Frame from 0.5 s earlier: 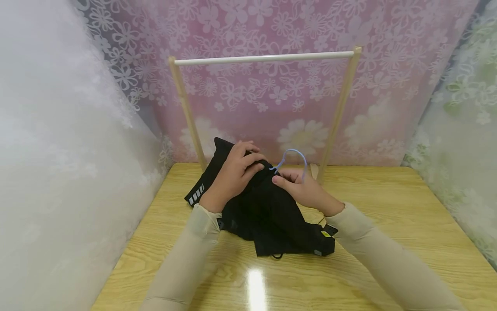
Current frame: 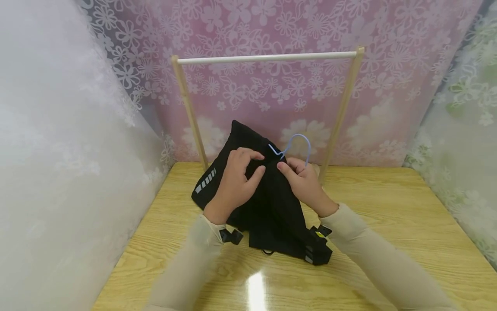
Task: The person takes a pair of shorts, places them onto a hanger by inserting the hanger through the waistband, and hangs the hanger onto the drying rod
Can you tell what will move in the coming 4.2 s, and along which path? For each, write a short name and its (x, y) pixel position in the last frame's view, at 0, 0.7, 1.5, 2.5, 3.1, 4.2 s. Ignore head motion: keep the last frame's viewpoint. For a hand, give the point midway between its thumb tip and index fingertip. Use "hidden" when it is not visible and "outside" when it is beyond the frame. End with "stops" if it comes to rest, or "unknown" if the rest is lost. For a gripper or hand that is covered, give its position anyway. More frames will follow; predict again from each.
black shorts: (260, 194) (247, 180) (246, 177) (265, 195) (265, 193) hidden
light blue hanger: (280, 155) (272, 148) (237, 135) (276, 152) (275, 148) hidden
left hand: (271, 165) (287, 202) (223, 171) (243, 159) (249, 156) unknown
right hand: (285, 171) (276, 166) (307, 134) (298, 167) (294, 159) unknown

